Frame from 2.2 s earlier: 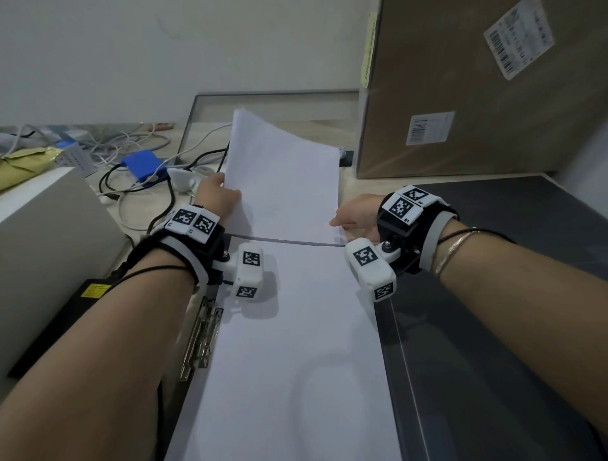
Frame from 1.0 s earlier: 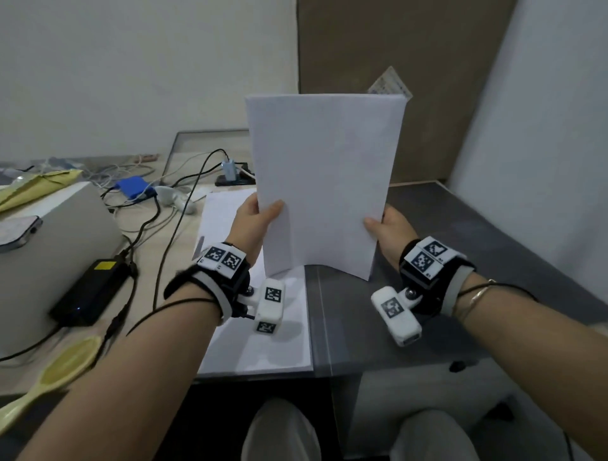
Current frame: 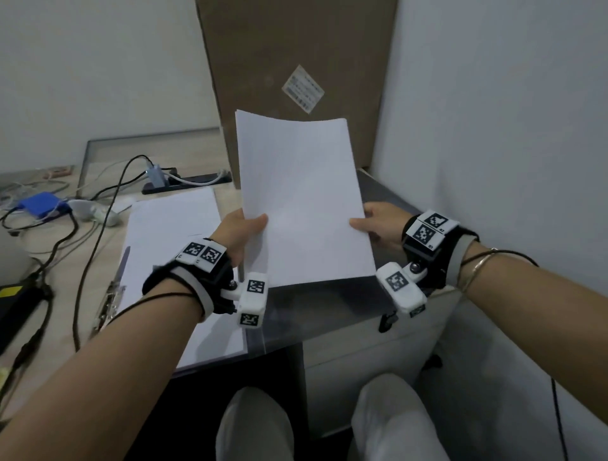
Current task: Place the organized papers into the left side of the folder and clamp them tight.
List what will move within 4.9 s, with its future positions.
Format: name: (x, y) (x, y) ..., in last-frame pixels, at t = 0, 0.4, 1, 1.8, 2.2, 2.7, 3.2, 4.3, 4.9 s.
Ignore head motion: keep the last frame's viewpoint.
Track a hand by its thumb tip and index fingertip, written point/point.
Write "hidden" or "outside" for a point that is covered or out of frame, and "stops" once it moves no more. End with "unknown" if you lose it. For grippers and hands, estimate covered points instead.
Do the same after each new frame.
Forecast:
white paper stack: (302, 200) (259, 211) (320, 258) (307, 276) (307, 285) (306, 283) (308, 286) (316, 276) (317, 273)
left hand: (266, 219)/(266, 217) (229, 234)/(229, 232) (268, 246)/(278, 252) (253, 273)/(263, 270) (252, 276)/(259, 273) (252, 277)/(258, 272) (252, 278)/(259, 273) (261, 273)/(264, 268) (263, 267)/(266, 265)
right hand: (350, 222)/(348, 221) (363, 229)/(367, 236) (371, 257)/(374, 255) (360, 255)/(364, 258) (289, 211)/(289, 200) (312, 204)/(312, 205) (318, 211)/(319, 208) (316, 203)/(315, 208) (303, 197)/(299, 198)

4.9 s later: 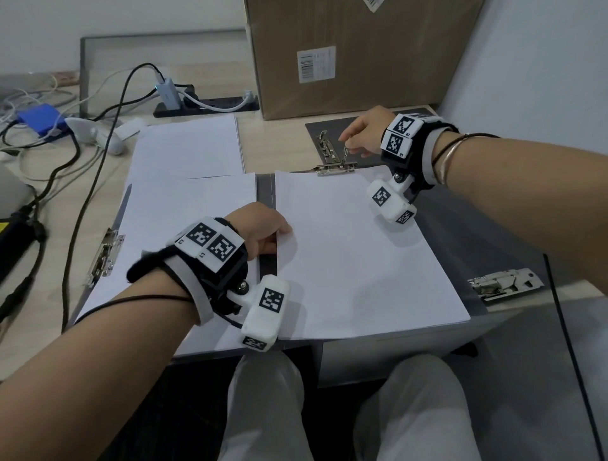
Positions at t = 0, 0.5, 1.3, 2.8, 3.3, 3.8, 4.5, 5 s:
white paper stack: (353, 249) (354, 250) (355, 248) (361, 247) (363, 251) (364, 255) (362, 250) (360, 253)
left hand: (285, 232)/(290, 230) (280, 230)/(282, 222) (285, 226)/(286, 221) (303, 239)/(286, 213) (339, 348)/(344, 246) (333, 343)/(336, 251) (305, 208)/(299, 192) (308, 212)/(305, 186)
right hand: (348, 142)/(341, 142) (349, 142)/(344, 143) (388, 181)/(388, 183) (419, 246)/(415, 225) (442, 247)/(438, 226) (439, 257)/(434, 241) (342, 163)/(344, 137) (350, 166)/(341, 156)

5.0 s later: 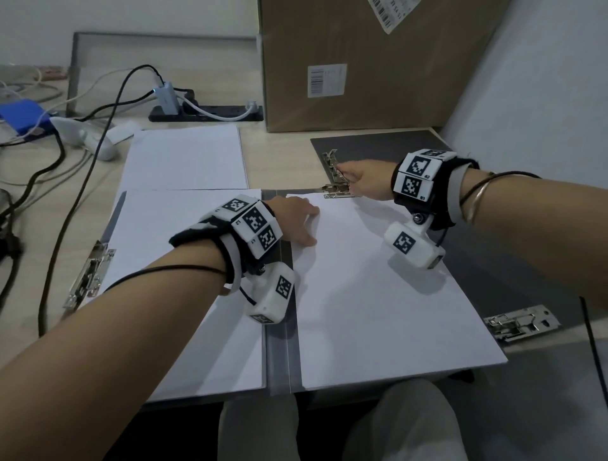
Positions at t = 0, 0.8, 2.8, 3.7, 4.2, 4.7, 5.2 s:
white paper stack: (375, 283) (378, 283) (374, 274) (383, 272) hidden hidden hidden
gray folder with red-white label: (283, 261) (283, 261) (281, 275) (285, 300) (379, 268) (368, 263) (364, 239)
left hand: (319, 236)/(314, 207) (319, 235)/(315, 207) (100, 295)/(96, 289) (107, 96)/(224, 122) (407, 299)/(370, 257) (310, 285)/(292, 286) (320, 304)/(303, 252)
right hand: (362, 189)/(350, 177) (355, 193)/(327, 177) (472, 313)/(449, 275) (477, 302)/(453, 268) (491, 258)/(459, 288) (454, 313)/(437, 284) (462, 294)/(444, 272)

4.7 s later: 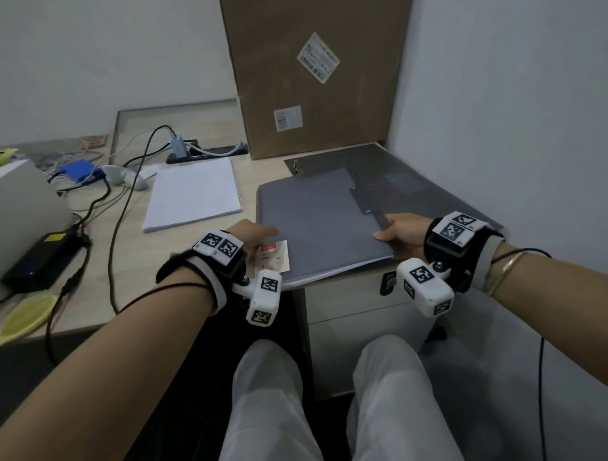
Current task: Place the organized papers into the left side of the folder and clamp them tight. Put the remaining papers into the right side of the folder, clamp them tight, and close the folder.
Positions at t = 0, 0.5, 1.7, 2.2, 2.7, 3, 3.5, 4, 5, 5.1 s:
gray folder with red-white label: (321, 224) (312, 205) (298, 182) (281, 168) (287, 166) (306, 174) (346, 159) (385, 151) (384, 155) (375, 162)
translucent gray clip folder: (389, 185) (389, 185) (395, 190) (386, 172) (395, 203) (335, 254) (336, 218) stops
left hand: (279, 235)/(268, 240) (280, 236)/(271, 215) (270, 213)/(259, 183) (256, 206)/(242, 173) (258, 207)/(243, 170) (274, 208)/(260, 174) (311, 187)/(298, 163) (358, 175)/(350, 170) (321, 165)/(309, 170) (293, 179)/(283, 182)
right hand: (373, 240)/(364, 227) (373, 225)/(362, 215) (463, 211)/(467, 218) (452, 227)/(446, 213) (443, 239)/(436, 222) (414, 245)/(410, 248) (418, 177)/(411, 188) (444, 178)/(439, 175) (413, 177)/(418, 170) (405, 186)/(407, 179)

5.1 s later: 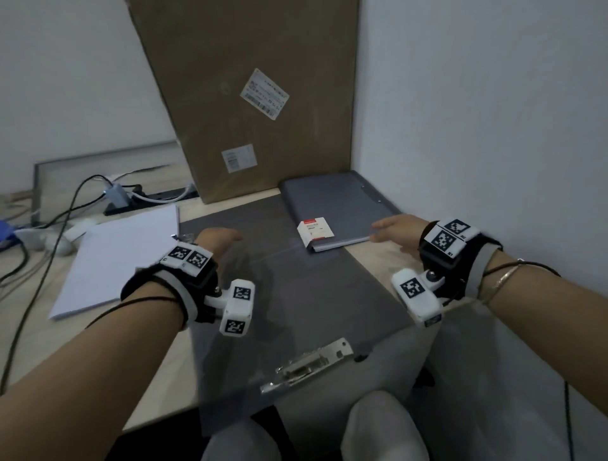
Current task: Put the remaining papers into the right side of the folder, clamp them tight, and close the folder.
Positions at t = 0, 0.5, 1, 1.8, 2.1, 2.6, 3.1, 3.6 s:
translucent gray clip folder: (280, 271) (249, 288) (259, 278) (187, 303) (185, 292) (190, 275) (254, 237) (281, 252)
left hand: (242, 237)/(232, 238) (195, 297)/(193, 291) (196, 286)/(194, 253) (100, 309)/(114, 275) (103, 295)/(118, 264) (93, 280)/(109, 247) (122, 253)/(121, 236) (146, 309)/(137, 318)
right hand: (369, 238)/(372, 225) (354, 300)/(362, 282) (350, 307)/(361, 284) (288, 291)/(290, 280) (274, 271)/(283, 270) (266, 248)/(268, 246) (319, 242)/(314, 236) (338, 280)/(338, 281)

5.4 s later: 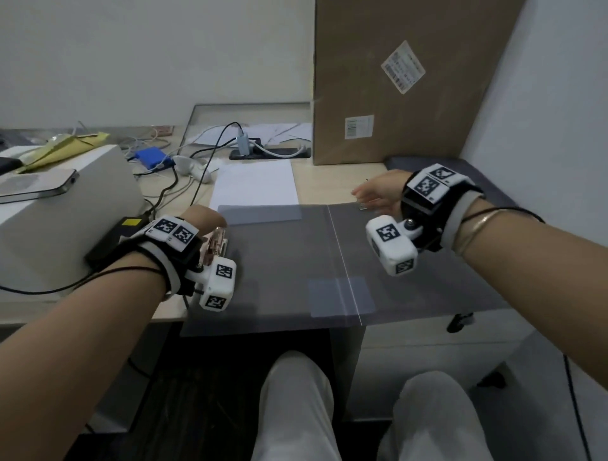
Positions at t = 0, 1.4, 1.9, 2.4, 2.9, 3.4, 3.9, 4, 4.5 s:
translucent gray clip folder: (344, 261) (349, 275) stops
white paper stack: (255, 187) (260, 176) (258, 173) (258, 124) (276, 93) (293, 146) (309, 196) (306, 209) (282, 238)
left hand: (224, 225)/(216, 223) (231, 184)/(223, 186) (226, 182)/(226, 177) (214, 143)/(218, 126) (233, 132)/(234, 117) (259, 178)/(257, 171) (223, 222)/(220, 217) (225, 229)/(219, 221) (221, 228)/(215, 221)
right hand: (355, 196)/(351, 195) (290, 190)/(295, 190) (288, 192)/(299, 192) (289, 152)/(307, 148) (323, 119)/(319, 108) (337, 177)/(335, 182) (356, 207)/(352, 203) (353, 221)/(348, 212) (331, 249)/(328, 241)

